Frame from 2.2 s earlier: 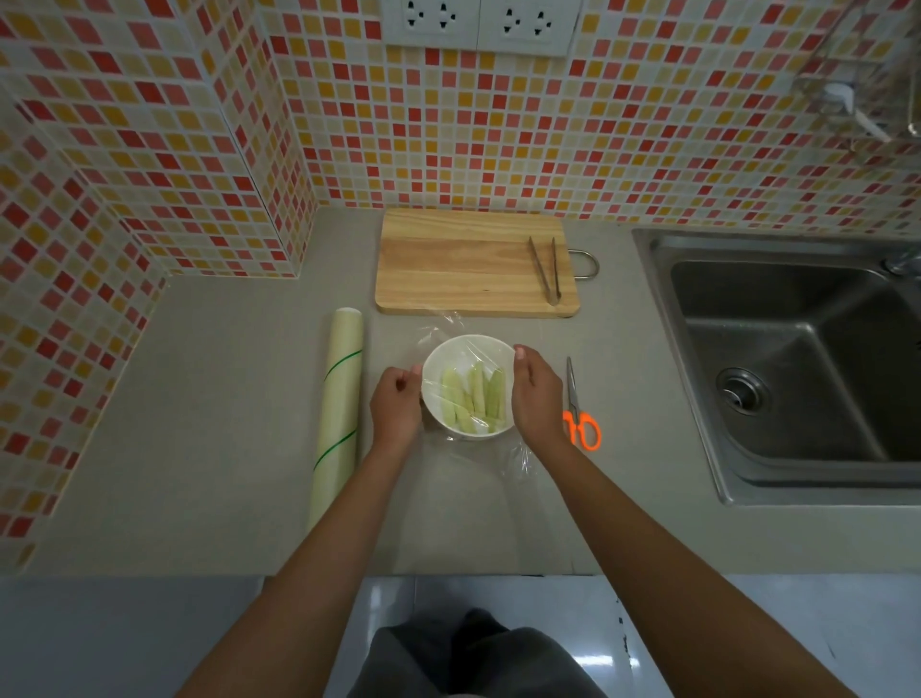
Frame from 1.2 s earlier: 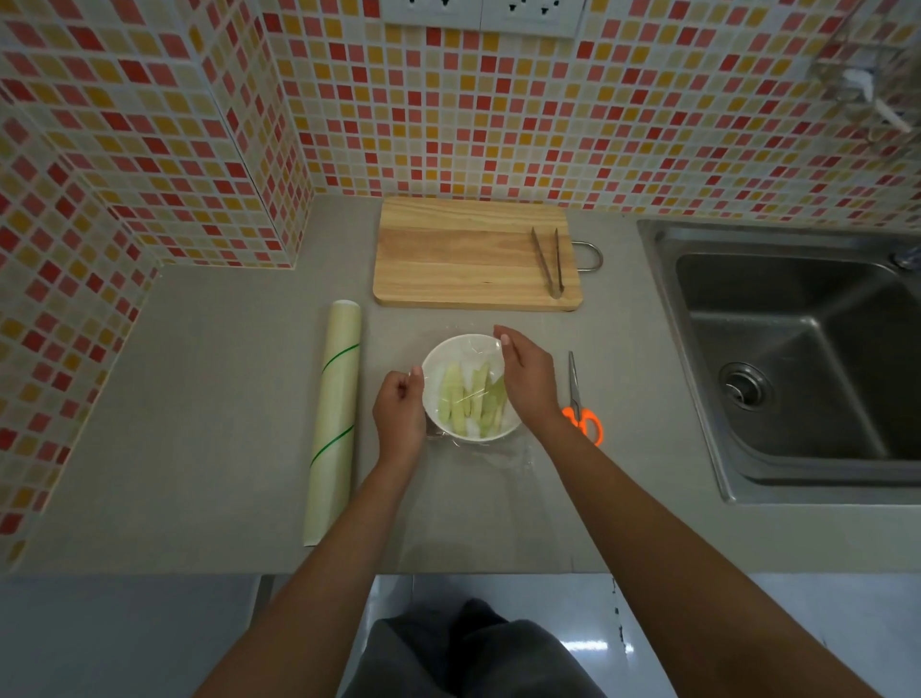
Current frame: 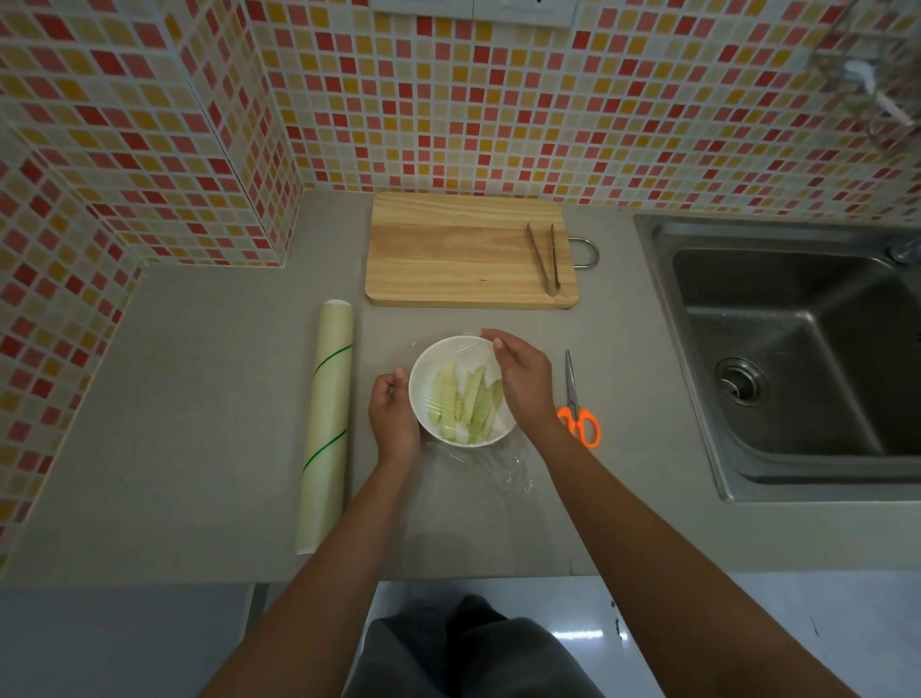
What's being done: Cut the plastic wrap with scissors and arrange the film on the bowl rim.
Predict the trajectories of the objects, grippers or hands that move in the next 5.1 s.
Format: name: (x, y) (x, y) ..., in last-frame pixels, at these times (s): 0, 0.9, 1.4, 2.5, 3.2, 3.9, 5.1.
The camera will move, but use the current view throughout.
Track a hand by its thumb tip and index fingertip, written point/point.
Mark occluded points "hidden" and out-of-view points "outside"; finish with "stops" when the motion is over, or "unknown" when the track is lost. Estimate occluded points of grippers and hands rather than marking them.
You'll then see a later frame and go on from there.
left hand: (399, 371)/(410, 390) (408, 376)/(419, 366) (413, 390)/(420, 368) (409, 383)/(405, 378) (393, 379)/(399, 373) (414, 377)/(414, 361) (421, 356)/(430, 346)
right hand: (499, 343)/(486, 334) (501, 343)/(484, 335) (502, 344)/(488, 339) (533, 339)/(508, 335) (522, 344)/(497, 350) (528, 345)/(505, 345) (526, 369)/(511, 378)

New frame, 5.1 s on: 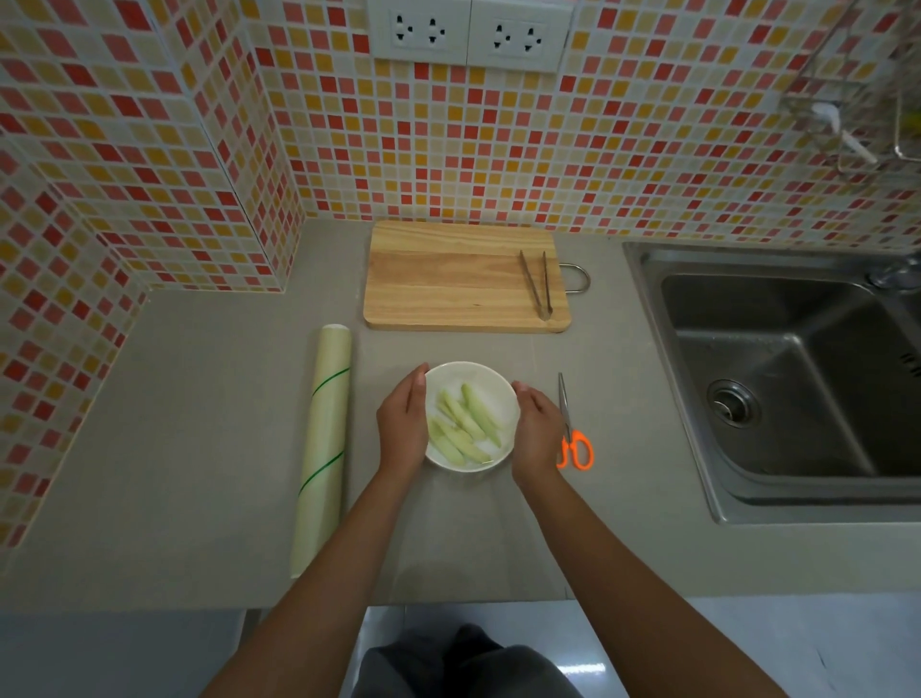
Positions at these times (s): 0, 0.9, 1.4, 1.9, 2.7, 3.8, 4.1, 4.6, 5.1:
clear plastic wrap sheet: (466, 417) (469, 416) (478, 417) (479, 416) (485, 416) (479, 421) stops
left hand: (417, 379)/(426, 369) (428, 375)/(433, 355) (437, 375)/(442, 358) (439, 376)/(441, 358) (444, 373)/(443, 356) (428, 372)/(443, 358) (431, 367)/(459, 376) (383, 356)/(413, 363) (408, 369)/(453, 378)
right hand: (519, 391)/(505, 401) (512, 396)/(514, 378) (547, 367)/(528, 396) (529, 370)/(541, 370) (558, 355)/(549, 357) (487, 364)/(475, 362) (501, 364)/(477, 378) (510, 369)/(502, 381) (507, 369)/(488, 396)

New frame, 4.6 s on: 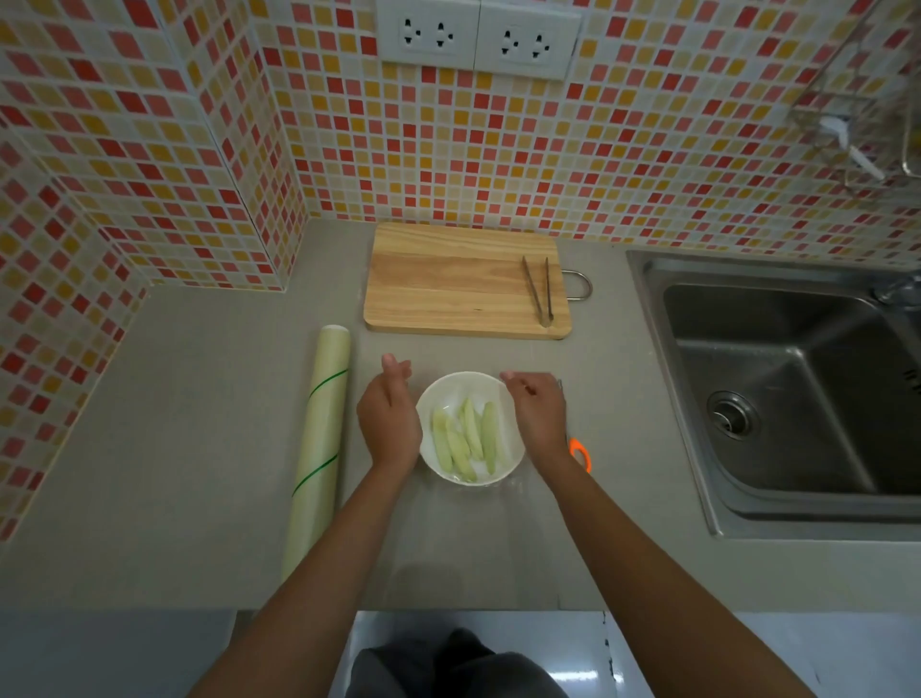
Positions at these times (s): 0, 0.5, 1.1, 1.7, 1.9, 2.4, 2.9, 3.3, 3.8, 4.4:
left hand: (381, 359)/(411, 366) (406, 373)/(451, 382) (398, 380)/(429, 376) (397, 338)/(427, 355) (410, 392)/(415, 417) (417, 396)/(418, 413) (385, 389)/(396, 401) (406, 400)/(411, 405) (418, 369)/(432, 348) (405, 357)/(450, 373)
right hand: (509, 375)/(500, 387) (505, 375)/(486, 402) (495, 379)/(473, 390) (519, 381)/(504, 380) (515, 387)/(496, 380) (520, 389)/(498, 388) (523, 391)/(500, 391) (522, 392)/(500, 392) (519, 365)/(495, 364) (520, 368)/(482, 390)

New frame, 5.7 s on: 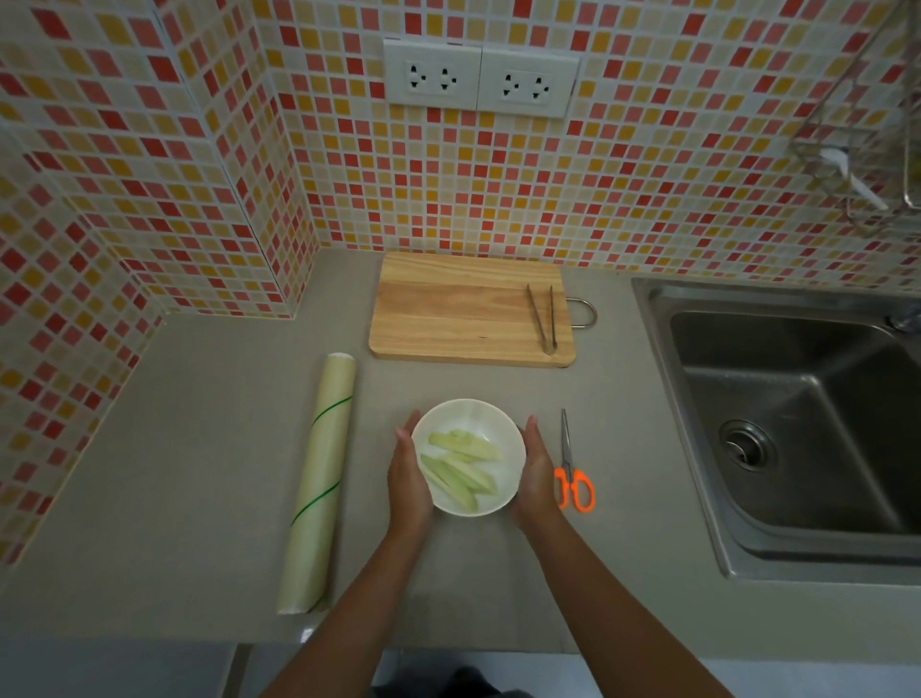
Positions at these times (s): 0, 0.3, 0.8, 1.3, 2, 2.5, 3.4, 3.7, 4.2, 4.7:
white bowl of pale green slices: (468, 458) (471, 436) (466, 434) (469, 441) (473, 434) (472, 427) (471, 421) (470, 413) (481, 415) (476, 406)
clear plastic wrap sheet: (468, 458) (471, 436) (466, 434) (469, 443) (473, 435) (472, 427) (471, 421) (470, 413) (481, 415) (476, 406)
left hand: (398, 427)/(421, 413) (401, 392)/(433, 385) (399, 400)/(429, 395) (407, 393)/(440, 416) (396, 378)/(448, 395) (418, 379)/(443, 389) (417, 369)/(449, 398) (409, 391)/(441, 397) (423, 374)/(462, 392) (424, 374)/(444, 384)
right hand: (528, 417)/(485, 428) (527, 410)/(484, 412) (522, 413)/(498, 415) (515, 414)/(495, 408) (521, 408)/(505, 398) (518, 396)/(496, 396) (522, 393)/(494, 397) (521, 390)/(493, 394) (536, 385)/(505, 393) (528, 384)/(500, 388)

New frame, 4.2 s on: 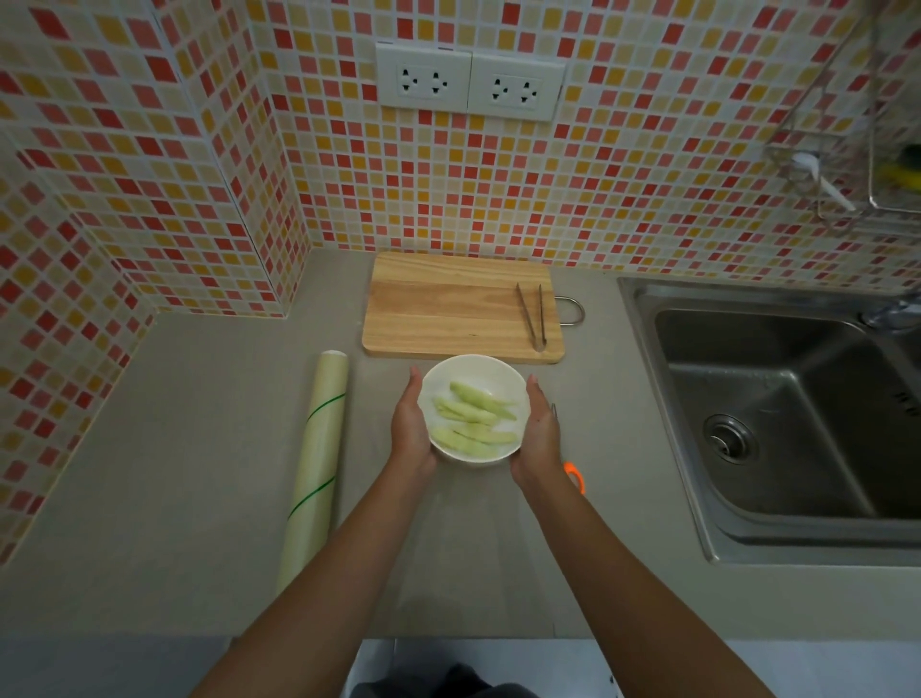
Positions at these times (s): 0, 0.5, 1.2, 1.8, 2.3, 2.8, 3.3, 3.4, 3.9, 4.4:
left hand: (416, 369)/(454, 387) (417, 370)/(437, 379) (410, 364)/(438, 380) (400, 367)/(421, 369) (401, 379)/(427, 371) (413, 367)/(436, 365) (407, 368)/(426, 357) (405, 366)/(423, 359) (417, 366)/(424, 360) (420, 376)/(417, 370)
right hand: (527, 379)/(496, 387) (519, 378)/(492, 383) (520, 379)/(494, 384) (530, 390)/(512, 381) (528, 387)/(501, 373) (524, 374)/(483, 375) (523, 358)/(478, 362) (519, 356)/(489, 374) (516, 374)/(489, 373) (515, 382)/(494, 373)

